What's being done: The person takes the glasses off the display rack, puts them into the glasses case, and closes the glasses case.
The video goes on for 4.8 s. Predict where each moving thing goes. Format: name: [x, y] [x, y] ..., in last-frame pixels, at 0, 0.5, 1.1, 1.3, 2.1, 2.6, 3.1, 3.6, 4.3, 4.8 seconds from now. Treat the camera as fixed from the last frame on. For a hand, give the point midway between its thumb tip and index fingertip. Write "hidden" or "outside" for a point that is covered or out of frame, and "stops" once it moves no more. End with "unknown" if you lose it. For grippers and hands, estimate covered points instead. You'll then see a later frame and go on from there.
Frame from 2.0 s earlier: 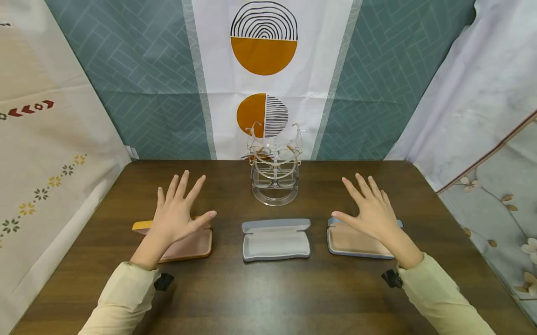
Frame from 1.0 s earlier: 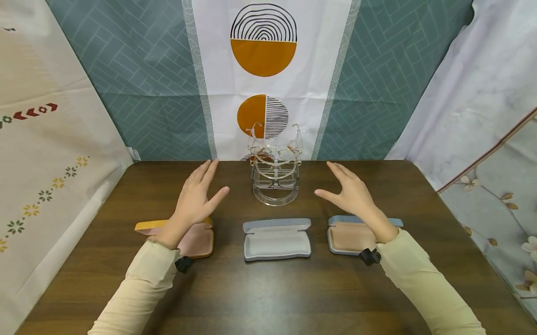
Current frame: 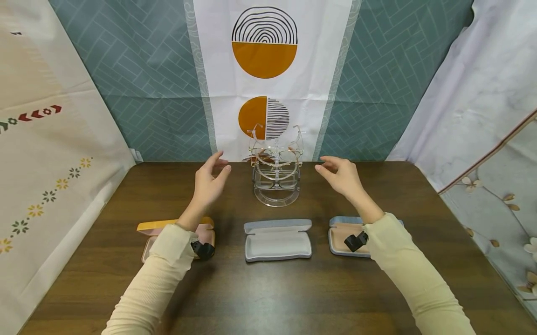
left hand: [223, 159] [226, 155] [228, 148] [229, 146] [238, 140] [249, 141] [249, 141] [247, 141] [247, 148] [248, 153]
right hand: [316, 162] [314, 157] [309, 150] [309, 148] [303, 143] [299, 144] [300, 143] [300, 143] [304, 148] [306, 154]

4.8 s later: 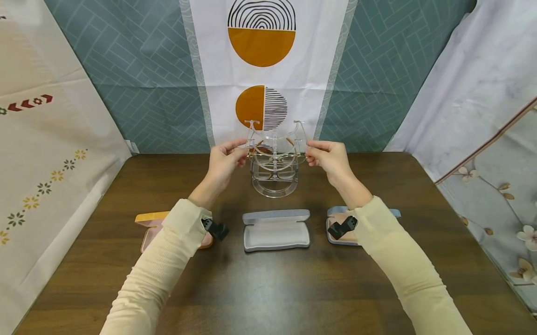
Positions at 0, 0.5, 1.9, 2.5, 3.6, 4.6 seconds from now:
thin gold wire-rimmed glasses: [276, 154] [276, 163] [276, 189] [276, 198] [276, 205] [276, 205]
left hand: [245, 145] [244, 152] [241, 176] [241, 187] [242, 196] [243, 200]
right hand: [305, 145] [305, 152] [307, 174] [307, 184] [306, 191] unknown

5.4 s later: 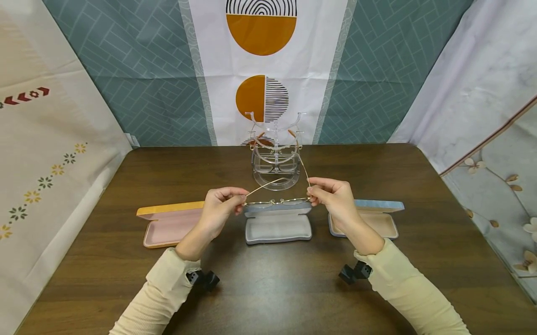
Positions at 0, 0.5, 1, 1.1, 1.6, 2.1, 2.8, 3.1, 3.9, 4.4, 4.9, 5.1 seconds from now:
right hand: [307, 184] [307, 184] [306, 184] [306, 184] [307, 182] [307, 181] [303, 187] [302, 188] [301, 189] stops

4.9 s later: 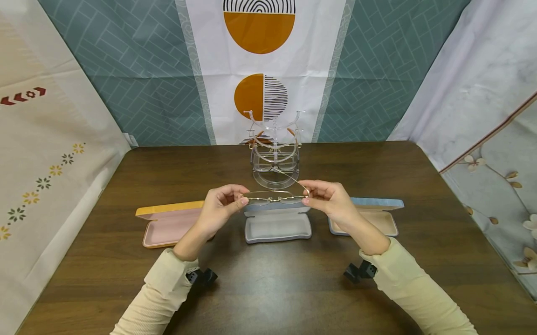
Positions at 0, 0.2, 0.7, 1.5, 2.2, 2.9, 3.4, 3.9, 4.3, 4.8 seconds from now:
thin gold wire-rimmed glasses: [274, 198] [274, 198] [274, 198] [272, 200] [272, 204] [273, 205] [271, 206] [269, 206] [266, 207] [256, 211]
right hand: [298, 192] [298, 192] [296, 194] [294, 200] [295, 200] [296, 200] [295, 200] [292, 207] [288, 208] [278, 213]

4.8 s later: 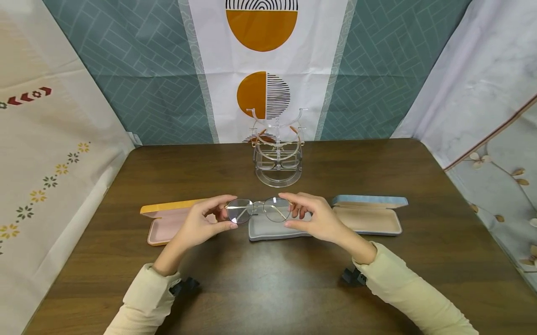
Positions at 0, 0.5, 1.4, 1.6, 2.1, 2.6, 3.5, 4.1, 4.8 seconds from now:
thin gold wire-rimmed glasses: [258, 209] [249, 213] [231, 215] [226, 216] [215, 219] [206, 220] [190, 224] [185, 223] [182, 222]
left hand: [233, 214] [224, 218] [208, 220] [202, 222] [191, 224] [181, 225] [164, 231] [159, 233] [155, 231]
right hand: [281, 211] [270, 213] [251, 215] [246, 215] [234, 219] [224, 219] [210, 222] [206, 224] [202, 224]

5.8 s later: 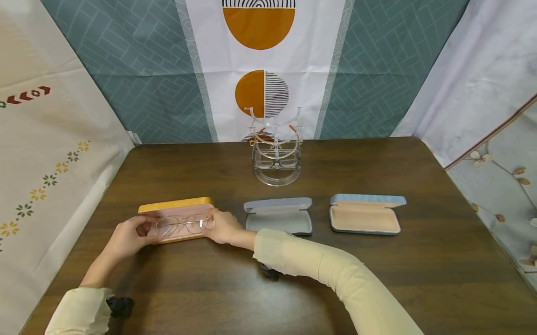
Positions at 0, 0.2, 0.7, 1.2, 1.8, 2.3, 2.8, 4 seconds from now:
left hand: [156, 231] [158, 231] [148, 227] [133, 216] [137, 199] [149, 204] [150, 208] [150, 223]
right hand: [201, 224] [201, 228] [203, 227] [208, 215] [208, 198] [200, 202] [199, 204] [200, 217]

